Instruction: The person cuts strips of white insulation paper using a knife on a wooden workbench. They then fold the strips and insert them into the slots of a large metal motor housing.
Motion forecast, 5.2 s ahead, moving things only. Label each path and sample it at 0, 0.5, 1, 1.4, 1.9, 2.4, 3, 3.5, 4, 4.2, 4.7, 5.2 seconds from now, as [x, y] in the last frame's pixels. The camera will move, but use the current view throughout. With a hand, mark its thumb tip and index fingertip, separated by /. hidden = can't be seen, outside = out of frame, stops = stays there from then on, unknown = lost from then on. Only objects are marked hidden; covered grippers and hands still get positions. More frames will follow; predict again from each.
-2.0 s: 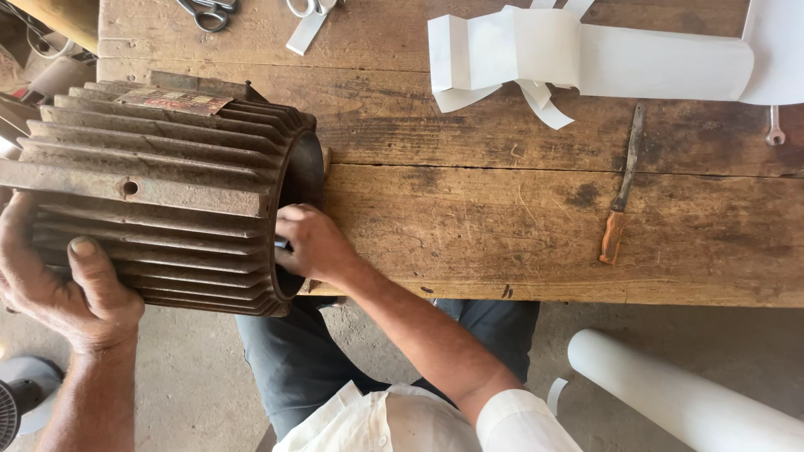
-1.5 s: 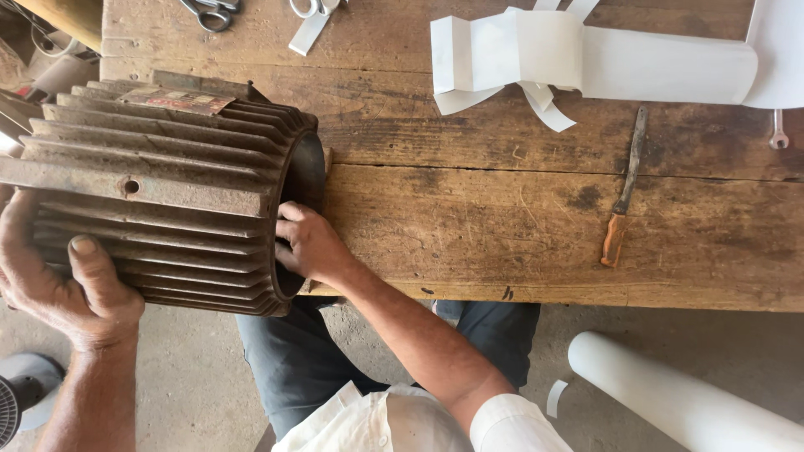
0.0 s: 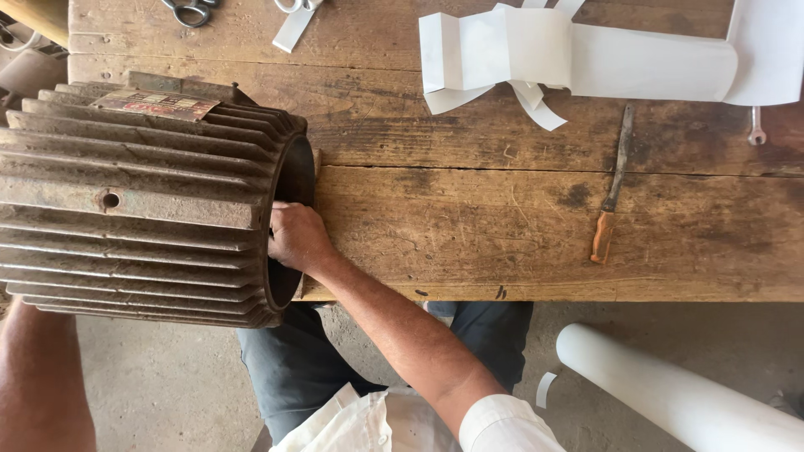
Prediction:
white insulation paper strip: [454, 98] [454, 98] [454, 98] [430, 158] [385, 360] outside outside outside outside outside outside outside
left hand: [73, 158]/[85, 155] [87, 175]/[97, 174] [128, 308]/[134, 307] [327, 325]/[338, 337] [372, 312]/[367, 276] [384, 380]/[388, 376] [399, 404]/[401, 388] [408, 411]/[399, 400] [392, 391]/[379, 399] [381, 394]/[377, 387] [403, 429]/[397, 416] [406, 398]/[390, 405]
right hand: [245, 235]/[262, 232] [240, 255]/[254, 230] [420, 123]/[448, 99] [423, 171]/[430, 168] [401, 392]/[404, 363] [410, 373]/[401, 359] [415, 391]/[412, 380] [416, 405]/[414, 396] [426, 363]/[421, 358] [426, 364]/[420, 356] [398, 420]/[399, 410] [415, 382]/[412, 382]

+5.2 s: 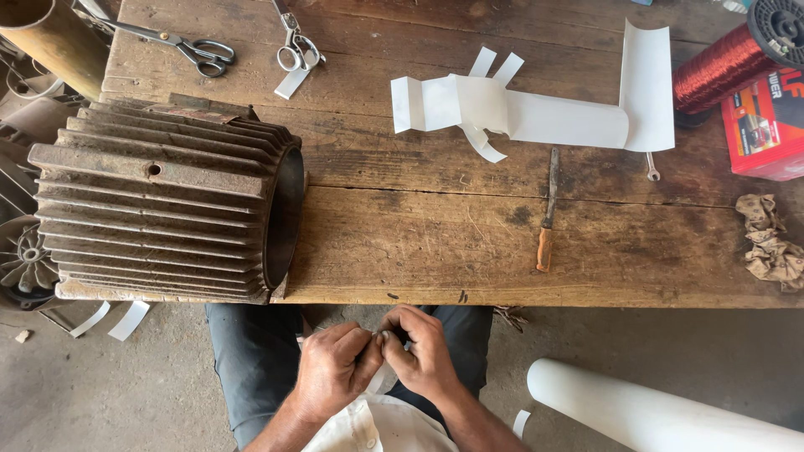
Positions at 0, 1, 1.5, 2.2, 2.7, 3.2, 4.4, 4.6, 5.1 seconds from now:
white insulation paper strip: [382, 374] [328, 303] [354, 316] [380, 328] [379, 304] [386, 354] [389, 396] [391, 398] [382, 392]
black-handled scissors: [183, 46] [183, 46] [172, 44] [386, 158] [444, 211] stops
left hand: [382, 342]/[368, 348] [322, 346]/[325, 328] unknown
right hand: [389, 335]/[387, 336] [357, 160]/[356, 145] [220, 109]/[207, 73] [398, 213]/[401, 198] [446, 255]/[455, 250] [395, 315]/[391, 307] [397, 342]/[398, 334] [395, 342]/[397, 340] [391, 354]/[392, 338]

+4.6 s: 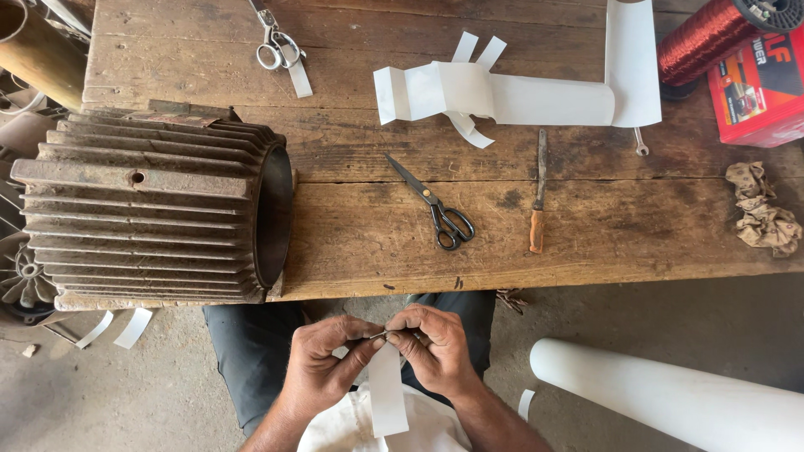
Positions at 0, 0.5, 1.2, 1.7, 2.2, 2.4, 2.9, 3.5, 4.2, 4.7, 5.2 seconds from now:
white insulation paper strip: [387, 388] [379, 382] [367, 381] [379, 372] [376, 347] [376, 334] [362, 333] [333, 343] [315, 255] hidden hidden
left hand: [381, 344]/[378, 335] [382, 343]/[370, 350] [370, 337]/[369, 346] [373, 373]/[366, 367] [378, 350]/[367, 354] [375, 336]/[366, 341] [362, 335]/[357, 330] [331, 346]/[333, 342] [155, 239]/[129, 225] [164, 180]/[134, 159] [169, 179]/[138, 163]
right hand: [389, 334]/[391, 332] [385, 346]/[386, 331] [386, 331]/[378, 324] [376, 359]/[381, 351] [386, 343]/[385, 341] [387, 331]/[385, 329] [370, 330]/[369, 322] [346, 355]/[344, 323] [310, 269]/[309, 246] [237, 202]/[236, 194] [238, 210]/[238, 205]

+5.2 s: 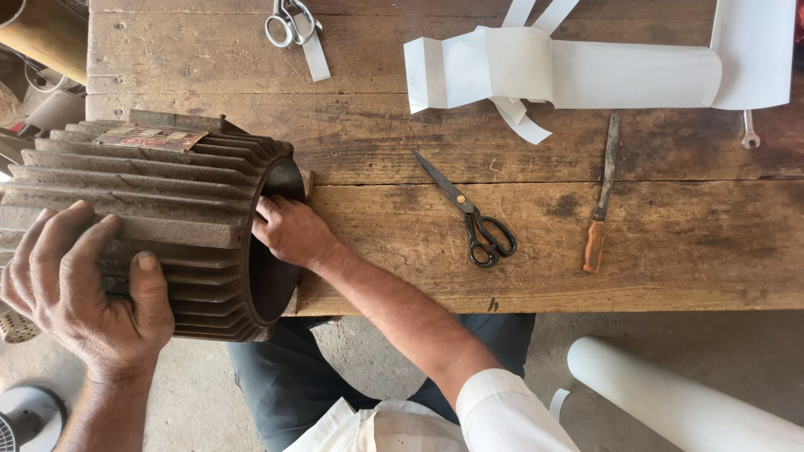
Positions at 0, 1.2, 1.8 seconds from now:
right hand: [256, 223]/[256, 216] [253, 217]/[249, 208] [250, 222]/[243, 202]

